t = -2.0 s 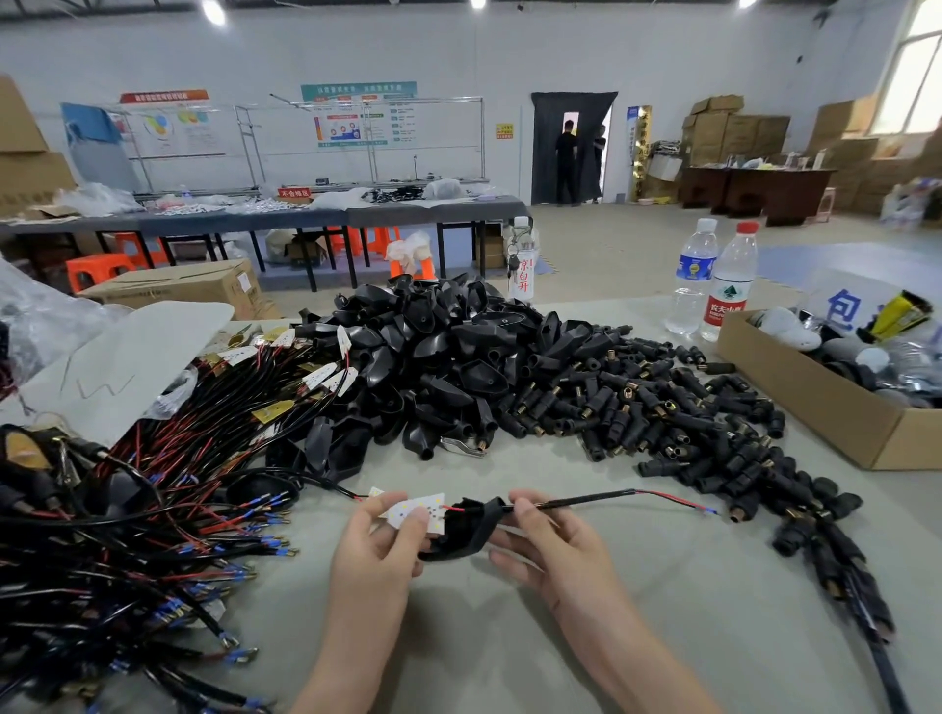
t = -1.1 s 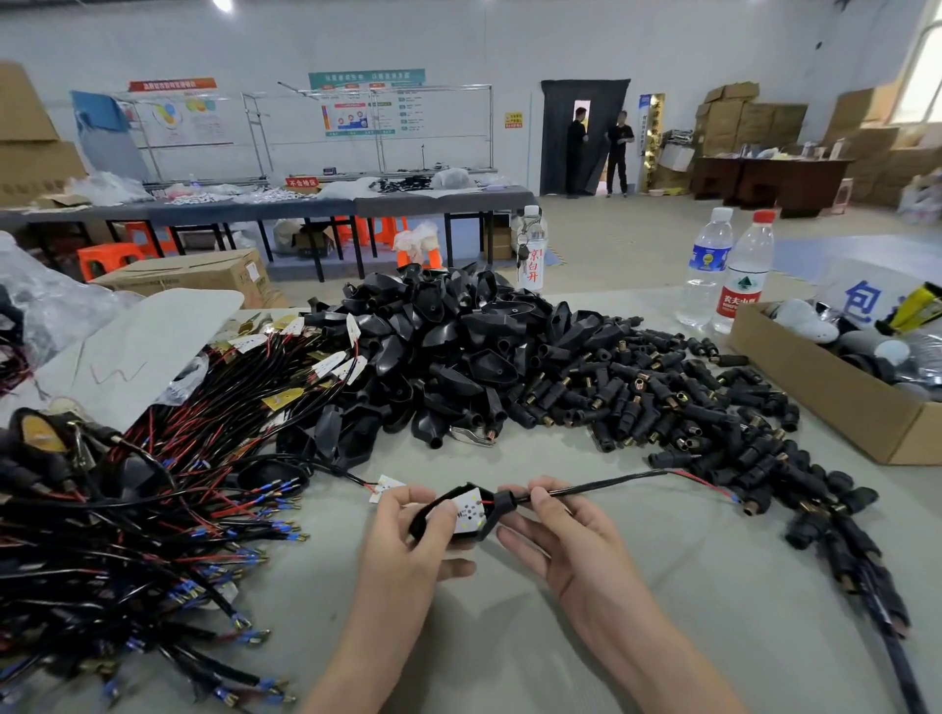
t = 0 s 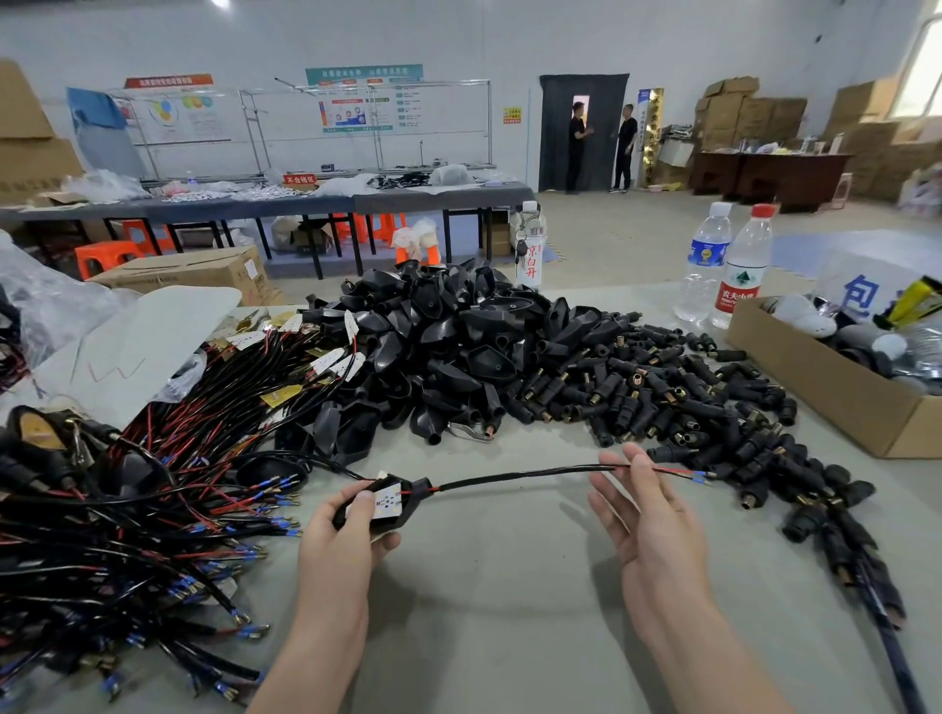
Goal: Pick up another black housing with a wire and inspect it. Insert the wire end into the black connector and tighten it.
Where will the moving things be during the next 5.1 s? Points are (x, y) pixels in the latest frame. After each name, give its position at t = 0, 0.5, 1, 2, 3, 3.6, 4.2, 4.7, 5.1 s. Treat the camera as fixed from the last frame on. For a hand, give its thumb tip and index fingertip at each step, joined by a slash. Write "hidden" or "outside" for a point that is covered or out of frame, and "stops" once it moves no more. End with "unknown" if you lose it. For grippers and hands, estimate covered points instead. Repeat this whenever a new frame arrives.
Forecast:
black housing with wire and white LED board: (400, 499) (396, 506) (378, 557) (309, 593) (297, 599) (290, 597) (299, 596) (308, 587) (307, 589)
black cylindrical connector: hidden hidden hidden (668, 455) (602, 506) (597, 513) (612, 505) (554, 541) (534, 538)
left hand: (364, 495)/(374, 485) (353, 497)/(362, 485) (522, 530)/(511, 497) (498, 531)/(494, 542) (476, 512)/(479, 506) (463, 505)/(467, 508) (496, 520)/(495, 523) (496, 528)/(499, 527) (471, 502)/(483, 494)
right hand: (633, 455)/(617, 446) (638, 449)/(619, 448) (590, 458)/(567, 455) (667, 497)/(684, 457) (594, 512)/(590, 512) (615, 527)/(589, 520) (593, 514)/(588, 509) (537, 549)/(531, 526) (562, 540)/(532, 522)

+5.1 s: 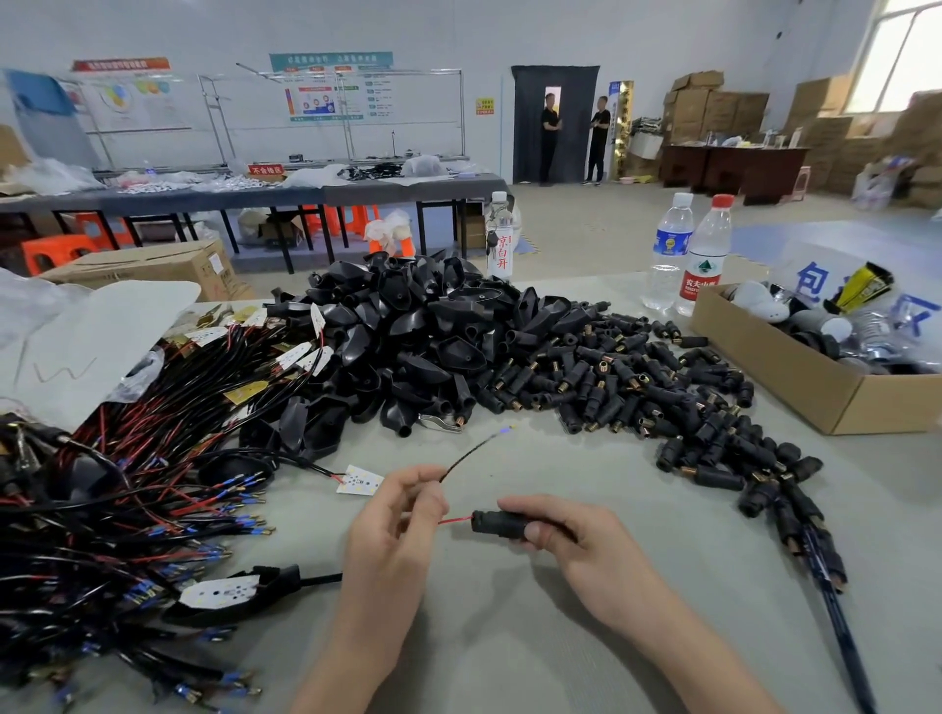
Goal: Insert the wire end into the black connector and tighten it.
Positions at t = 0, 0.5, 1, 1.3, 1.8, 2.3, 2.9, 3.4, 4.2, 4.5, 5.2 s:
black cylindrical connector: (502, 524) (511, 516) (518, 516) (514, 518) (507, 525) (511, 525) (505, 526) (495, 521) (498, 504) (496, 505) (491, 512)
left hand: (437, 490)/(449, 482) (424, 479)/(438, 506) (438, 486)/(427, 484) (434, 487)/(429, 487) (431, 482)/(427, 488) (438, 485)/(440, 484) (443, 487)/(459, 475) (457, 499)/(476, 485) (450, 498)/(452, 502) (457, 512)/(458, 521) (487, 535)/(484, 511)
right hand: (530, 525)/(499, 509) (537, 518)/(507, 506) (540, 518)/(513, 504) (538, 520)/(512, 504) (535, 526)/(506, 510) (539, 525)/(509, 515) (526, 524)/(502, 513) (515, 523)/(492, 509) (528, 507)/(504, 490) (528, 502)/(504, 484) (550, 478)/(529, 476)

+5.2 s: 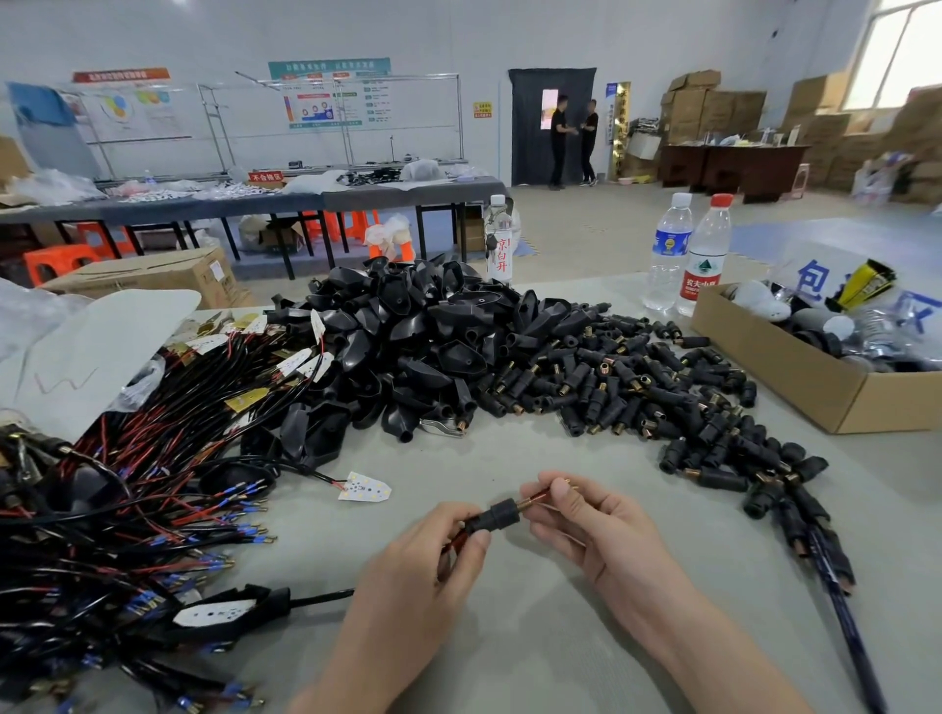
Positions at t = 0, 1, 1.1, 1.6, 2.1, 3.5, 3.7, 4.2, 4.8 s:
black housing with wire and white LED board: (262, 605) (312, 595) (315, 593) (312, 597) (322, 597) (332, 588) (344, 583) (415, 526) (453, 540)
black cylindrical connector: (493, 518) (530, 496) (531, 499) (527, 506) (519, 503) (495, 518) (496, 527) (460, 512) (514, 509)
left hand: (489, 542)/(486, 518) (470, 533)/(471, 530) (469, 533)/(472, 531) (470, 529)/(470, 531) (468, 524)/(464, 536) (461, 533)/(462, 524) (495, 554)/(483, 520) (451, 525)/(440, 517) (474, 562)/(467, 523)
right hand: (552, 483)/(531, 482) (563, 473)/(535, 478) (559, 478)/(533, 480) (551, 486)/(525, 496) (548, 487)/(518, 490) (518, 503)/(513, 501) (516, 512)/(511, 514) (598, 457)/(577, 472) (544, 487)/(533, 486)

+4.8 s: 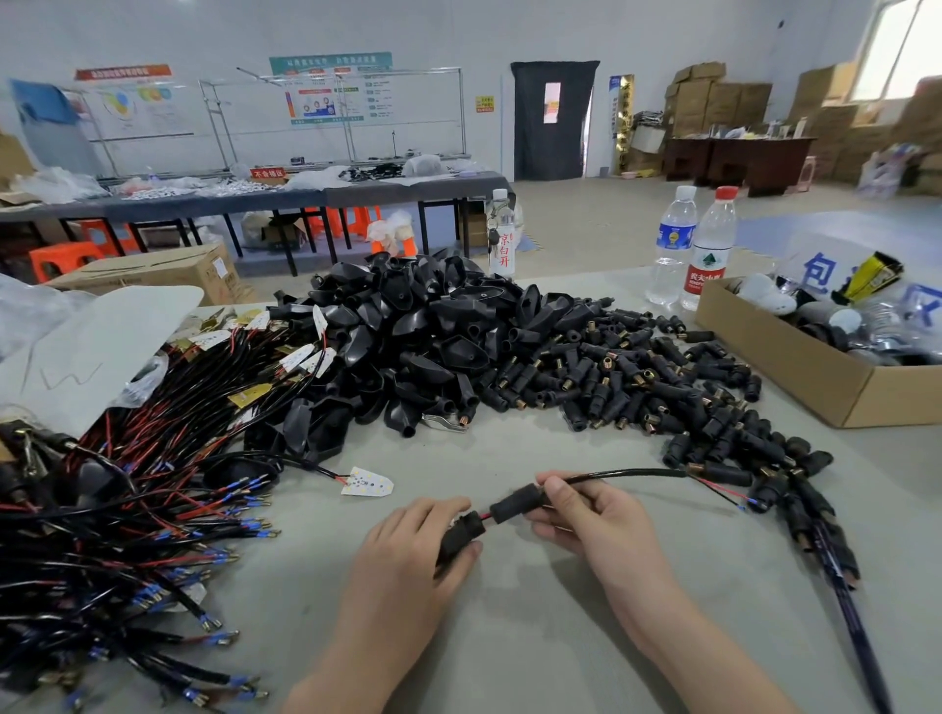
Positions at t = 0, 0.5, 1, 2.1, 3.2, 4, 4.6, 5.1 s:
black housing with wire and white LED board: (456, 534) (457, 533) (455, 538) (453, 542) (451, 551) (449, 550) (468, 502) (401, 537)
black cylindrical connector: (517, 504) (520, 497) (511, 503) (511, 509) (473, 528) (479, 529) (515, 490) (465, 511)
left hand: (476, 557)/(470, 517) (482, 547)/(471, 517) (484, 550)/(474, 520) (489, 547)/(485, 521) (487, 541)/(479, 525) (488, 542)/(480, 525) (461, 530)/(449, 521) (417, 547)/(406, 527)
right hand: (547, 482)/(535, 481) (570, 464)/(562, 469) (577, 460)/(567, 467) (534, 494)/(547, 488) (536, 490)/(535, 485) (526, 505)/(519, 507) (564, 477)/(554, 478) (528, 493)/(513, 487)

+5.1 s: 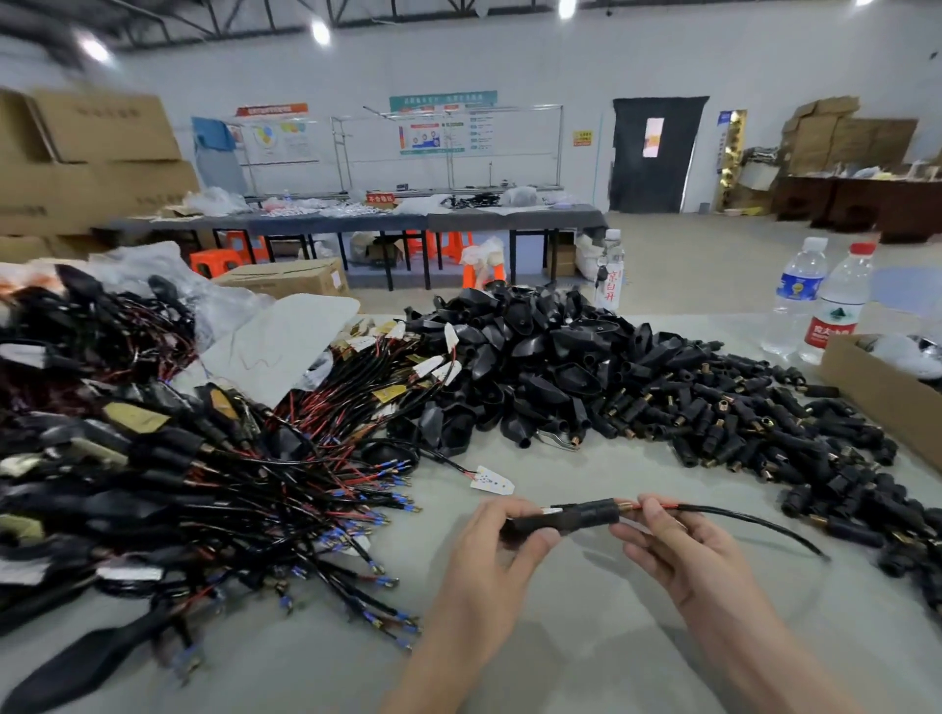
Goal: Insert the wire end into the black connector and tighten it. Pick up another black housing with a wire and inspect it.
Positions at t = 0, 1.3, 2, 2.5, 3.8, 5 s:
wire with yellow-backed LED board: hidden hidden (395, 388) (411, 304) (464, 447) (455, 459)
black plastic housing shell: hidden hidden hidden hidden (571, 414) (557, 479)
left hand: (551, 535)/(543, 517) (401, 424)/(404, 408) (394, 387)/(389, 390) (427, 340)/(446, 331) (481, 460)/(487, 454) (498, 453)/(499, 458)
right hand: (650, 507)/(631, 502) (580, 485)/(569, 468) (608, 478)/(590, 464) (598, 482)/(580, 469) (580, 428)/(579, 422) (593, 493)/(582, 482)

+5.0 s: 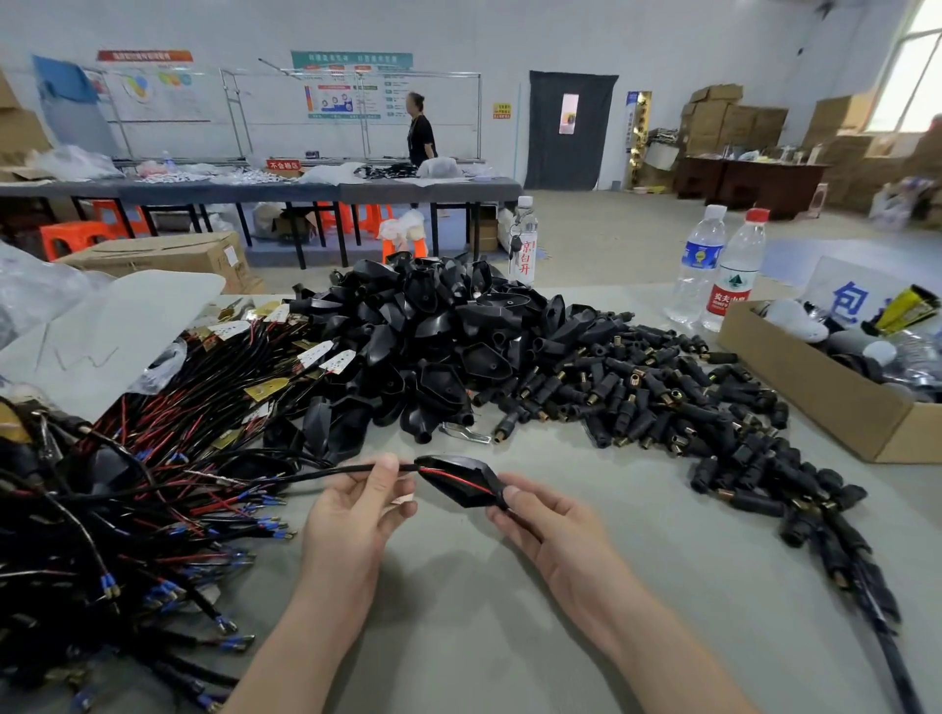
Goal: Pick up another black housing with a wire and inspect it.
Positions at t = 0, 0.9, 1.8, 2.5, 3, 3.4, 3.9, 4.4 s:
wire with yellow-backed LED board: (336, 471) (371, 484) (480, 454) (518, 500) (505, 576) (517, 556) (484, 516) (483, 508)
black plastic housing shell: (464, 481) (429, 486) (370, 469) (420, 493) (433, 520) (439, 510) (391, 500) (350, 505)
left hand: (389, 459)/(394, 463) (456, 491)/(428, 457) (371, 453)/(343, 440) (392, 488)/(401, 480) (403, 494)/(425, 491) (425, 482)/(429, 473) (366, 483)/(376, 469) (462, 509)/(462, 477)
right hand: (504, 494)/(492, 482) (537, 471)/(521, 458) (650, 455)/(638, 441) (672, 461)/(669, 443) (532, 481)/(526, 468) (573, 481)/(558, 467) (623, 470)/(604, 450) (604, 470)/(589, 449)

